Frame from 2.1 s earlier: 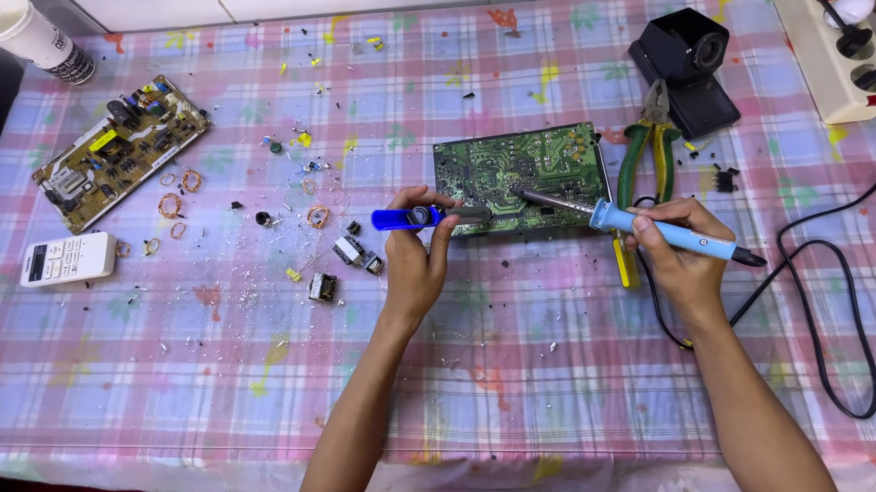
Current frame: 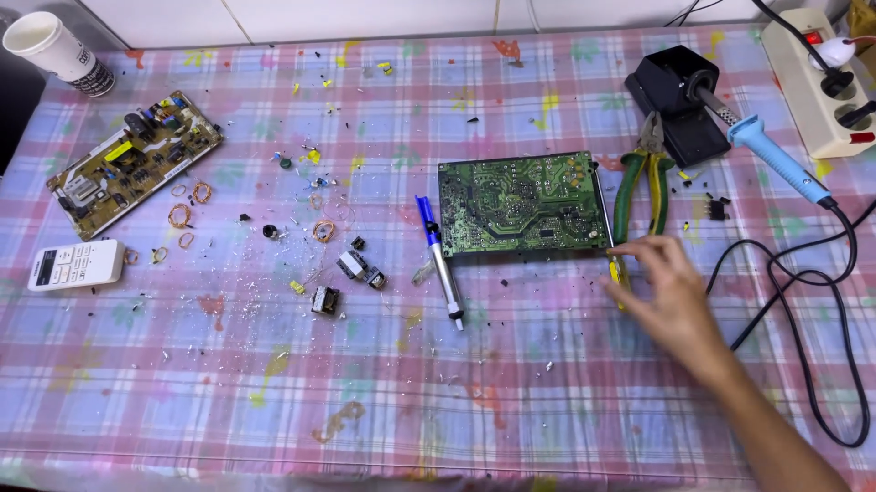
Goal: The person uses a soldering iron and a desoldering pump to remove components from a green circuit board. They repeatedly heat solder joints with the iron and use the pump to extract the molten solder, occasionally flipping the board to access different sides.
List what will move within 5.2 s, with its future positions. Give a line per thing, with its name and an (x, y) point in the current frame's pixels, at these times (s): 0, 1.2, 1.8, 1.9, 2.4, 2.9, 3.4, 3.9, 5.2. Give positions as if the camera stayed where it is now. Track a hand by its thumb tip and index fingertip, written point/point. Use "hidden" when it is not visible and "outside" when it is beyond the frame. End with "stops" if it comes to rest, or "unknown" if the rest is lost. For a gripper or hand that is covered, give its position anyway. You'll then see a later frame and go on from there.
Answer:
green circuit board: (523, 205) (515, 205) (514, 204) (515, 205) (517, 205) (517, 204) (518, 204) (517, 203) (543, 174)
yellow-handled screwdriver: (612, 250) (578, 243) (573, 259) (573, 261) (573, 270) (575, 267) (572, 260) (555, 228) (689, 250)
left hand: outside/(566, 490) (455, 282)/(477, 257) (460, 278)/(468, 280) (463, 279)/(469, 276) (464, 283)/(470, 276) (465, 282)/(470, 272) (462, 283)/(471, 261) (464, 283)/(472, 259) (489, 179)/(489, 174)
right hand: (601, 283)/(612, 250) (605, 279)/(586, 243) (600, 296)/(576, 253) (601, 299)/(577, 258) (602, 310)/(577, 268) (597, 304)/(578, 266) (597, 296)/(574, 260) (613, 230)/(564, 219) (684, 274)/(696, 249)

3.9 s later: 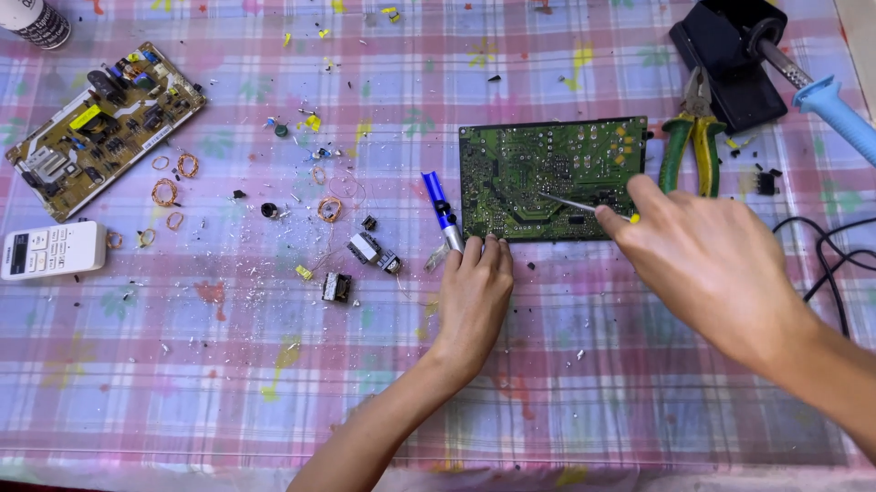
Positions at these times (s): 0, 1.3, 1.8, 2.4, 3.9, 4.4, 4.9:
green circuit board: (552, 180) (572, 140) (544, 131) (549, 137) (551, 135) (543, 128) (556, 129)
yellow-handled screwdriver: (598, 210) (759, 241) (665, 238) (639, 192) (613, 247) (610, 243) (606, 249)
left hand: (488, 267)/(497, 241) (524, 154)/(525, 148) (496, 129)/(501, 122) (495, 140)/(504, 137) (494, 139)/(506, 139) (490, 122)/(500, 116) (500, 118)/(508, 116)
right hand: (671, 216)/(612, 202) (742, 263)/(759, 236) (673, 265)/(670, 242) (663, 212)/(654, 204) (619, 273)/(611, 259) (618, 268)/(613, 251) (609, 275)/(608, 254)

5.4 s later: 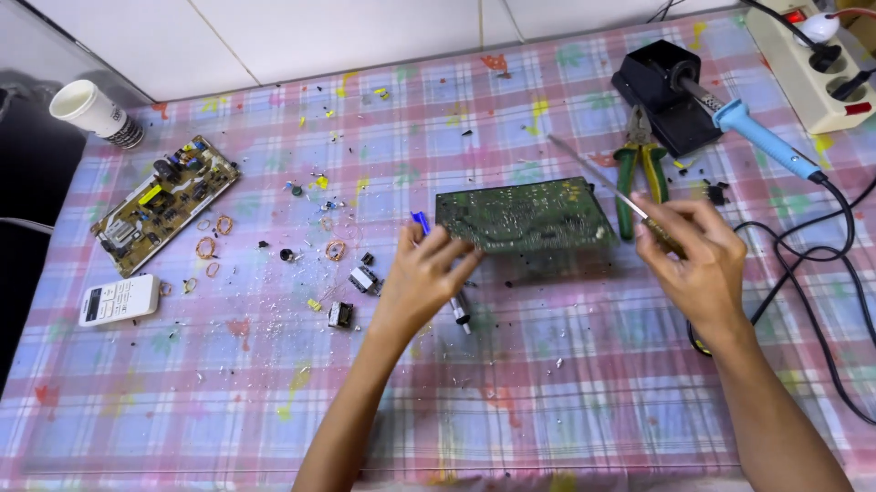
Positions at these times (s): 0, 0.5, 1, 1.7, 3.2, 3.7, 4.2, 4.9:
blue and silver desoldering pump: (452, 291) (452, 291) (452, 291) (452, 291) (452, 291) (452, 291) (452, 291) (441, 277)
yellow-handled screwdriver: (632, 206) (594, 236) (584, 246) (587, 249) (631, 217) (625, 213) (646, 234) (646, 234)
left hand: (457, 260)/(478, 250) (468, 264)/(474, 279) stops
right hand: (641, 221)/(640, 195) (614, 256)/(604, 238) (603, 264)/(589, 244) (611, 267)/(596, 249) (637, 235)/(633, 215) (633, 235)/(633, 214) (657, 206)/(668, 191) (760, 131)/(793, 118)

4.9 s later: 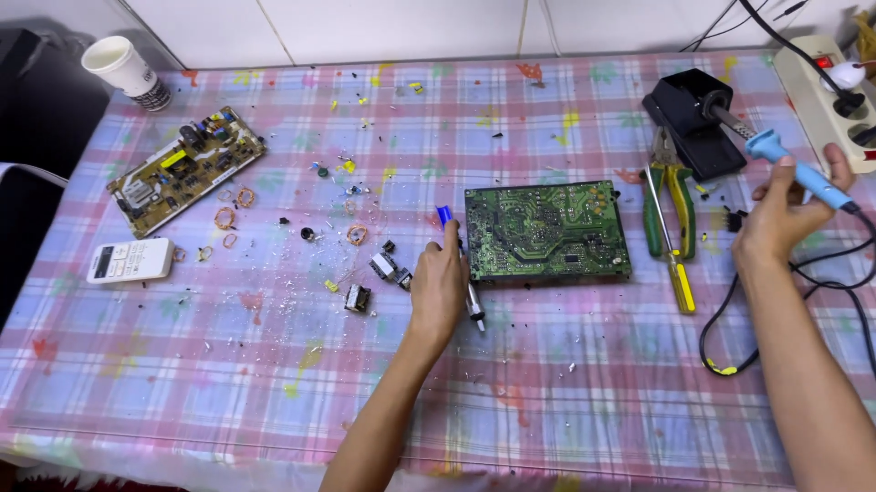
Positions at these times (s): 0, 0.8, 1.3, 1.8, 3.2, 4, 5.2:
light blue soldering iron: (780, 157) (693, 226) (656, 246) (647, 246) (647, 246) (652, 244) (648, 234)
blue and silver desoldering pump: (464, 271) (435, 226) (498, 266) (498, 278) (490, 263) (478, 267) (483, 268)
left hand: (457, 259)/(453, 230) (448, 228)/(417, 197) (527, 274)/(518, 259) (524, 284)/(512, 274) (514, 270)/(508, 259) (506, 266)/(497, 256) (510, 264)/(501, 252)
right hand: (787, 161)/(821, 152) (688, 222)/(699, 215) (648, 243)/(650, 234) (639, 248)/(642, 237) (639, 246)/(644, 235) (645, 244)/(648, 236) (638, 229)/(642, 223)

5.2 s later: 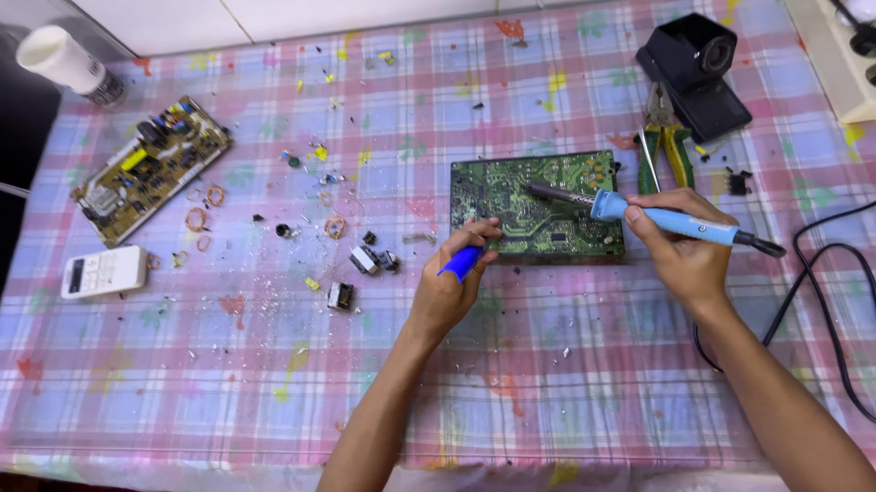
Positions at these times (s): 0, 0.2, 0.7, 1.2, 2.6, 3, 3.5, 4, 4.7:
light blue soldering iron: (641, 215) (631, 173) (593, 120) (591, 128) (584, 123) (589, 127) (582, 120) (586, 102) (595, 106)
blue and silver desoldering pump: (465, 258) (460, 252) (451, 242) (447, 239) (436, 231) stops
left hand: (492, 254)/(482, 242) (485, 250)/(477, 236) (478, 239)/(465, 233) (475, 233)/(462, 226) (460, 239)/(459, 221) (456, 231)/(447, 214) (454, 229)/(445, 213) (450, 232)/(445, 214) (449, 236)/(443, 215)
right hand: (631, 206)/(635, 200) (615, 172)/(621, 167) (572, 121)/(580, 121) (568, 128)/(575, 124) (558, 126)/(575, 128) (563, 138)/(575, 124) (560, 132)/(569, 118) (563, 113)/(571, 106) (572, 107)/(588, 107)

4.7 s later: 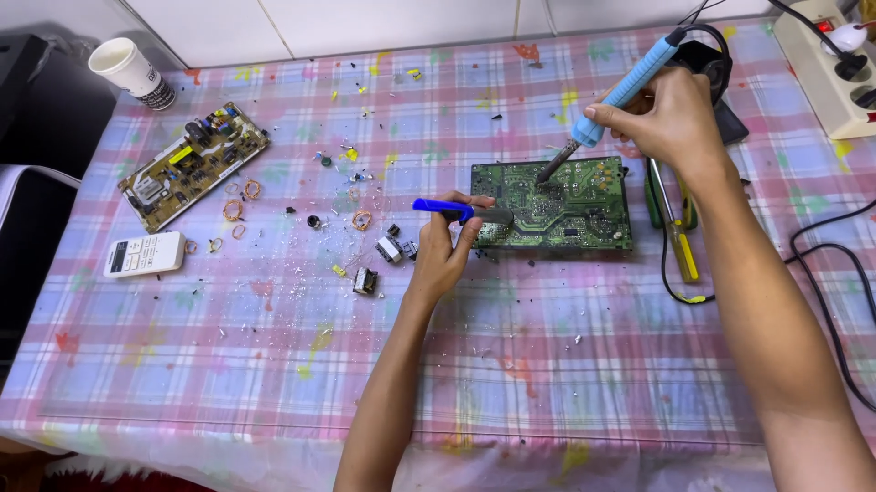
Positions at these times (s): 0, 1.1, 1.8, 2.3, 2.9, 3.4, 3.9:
light blue soldering iron: (608, 108) (637, 221) (653, 203) (650, 192) (619, 140) (615, 159) (601, 237)
right hand: (587, 108)/(601, 110) (624, 212)/(632, 209) (650, 195)/(654, 194) (643, 185)/(648, 182) (600, 134)/(612, 139) (595, 146)/(610, 156) (586, 231)/(587, 232)

